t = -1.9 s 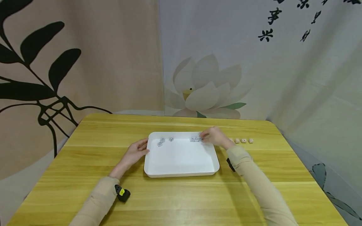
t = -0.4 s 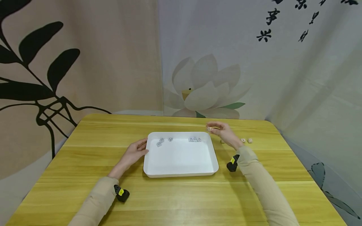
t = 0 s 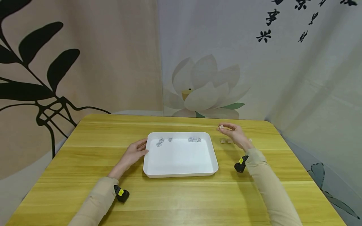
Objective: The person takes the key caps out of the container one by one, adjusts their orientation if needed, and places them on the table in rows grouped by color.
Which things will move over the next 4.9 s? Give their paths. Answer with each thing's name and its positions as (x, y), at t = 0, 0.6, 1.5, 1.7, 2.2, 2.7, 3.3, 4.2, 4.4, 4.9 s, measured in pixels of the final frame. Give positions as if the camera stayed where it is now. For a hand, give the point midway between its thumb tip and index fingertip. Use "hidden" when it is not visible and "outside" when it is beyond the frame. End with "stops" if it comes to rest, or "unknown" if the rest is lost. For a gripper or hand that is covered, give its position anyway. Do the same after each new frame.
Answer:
beige key cap: (221, 127) (243, 129) (255, 141) stops
right hand: (216, 127) (239, 129) (252, 140) (252, 140) (253, 138) (241, 122) (195, 115) (158, 136) (158, 139) (159, 143)

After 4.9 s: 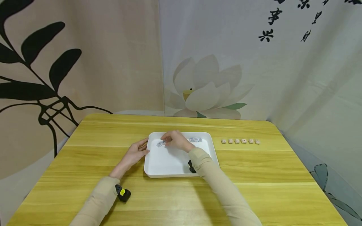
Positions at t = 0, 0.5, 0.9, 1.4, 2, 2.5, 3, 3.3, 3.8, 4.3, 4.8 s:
white key cap: (163, 142) (164, 143) (165, 142) (165, 144) (173, 133) (184, 129) (199, 133) (210, 140) (228, 147) (225, 149) (225, 149)
right hand: (160, 142) (161, 144) (161, 144) (162, 143) (169, 134) (180, 129) (195, 134) (205, 140) (224, 147) (222, 150) (221, 150)

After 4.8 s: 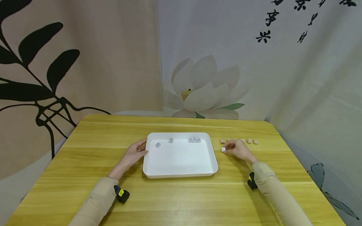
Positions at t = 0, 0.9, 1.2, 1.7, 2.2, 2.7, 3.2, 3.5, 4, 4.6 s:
white key cap: (171, 140) (171, 140) (171, 140) (171, 140) (170, 142) (173, 145) (176, 143) (179, 146) (184, 136) (206, 134)
right hand: (220, 150) (210, 129) (188, 128) (167, 137) (167, 143) (169, 147) (172, 145) (174, 145) (180, 135) (202, 134)

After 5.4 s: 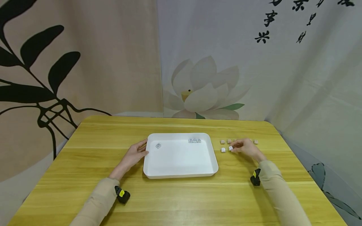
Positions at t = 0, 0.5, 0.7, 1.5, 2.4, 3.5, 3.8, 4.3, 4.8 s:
white key cap: (158, 146) (158, 146) (158, 146) (158, 146) (158, 146) (155, 152) (156, 151) (163, 143) (180, 133)
right hand: (227, 148) (227, 149) (227, 148) (185, 125) (155, 144) (152, 152) (153, 151) (159, 144) (175, 134)

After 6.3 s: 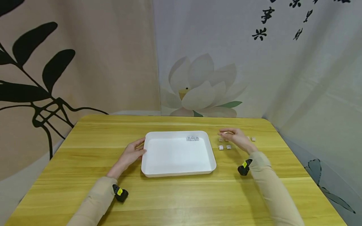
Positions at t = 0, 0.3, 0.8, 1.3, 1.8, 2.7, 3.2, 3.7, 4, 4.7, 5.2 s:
white key cap: (222, 133) (229, 135) (234, 138) (238, 145) (235, 146) stops
white key cap: (189, 138) (189, 138) (189, 138) (189, 138) (189, 138) (189, 138) (189, 138) (189, 139) (187, 139) (187, 138) (193, 131)
right hand: (217, 133) (222, 135) (229, 137) (233, 145) (231, 147) (196, 125) (181, 134) (184, 138) (184, 139) (182, 138) (188, 132)

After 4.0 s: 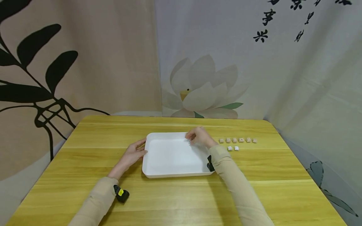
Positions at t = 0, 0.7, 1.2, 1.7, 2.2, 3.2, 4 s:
white key cap: (188, 140) (188, 139) (194, 132) (216, 132) (238, 139) (243, 148) hidden
right hand: (185, 141) (183, 139) (189, 133) (210, 132) (233, 138) (238, 147) (212, 127)

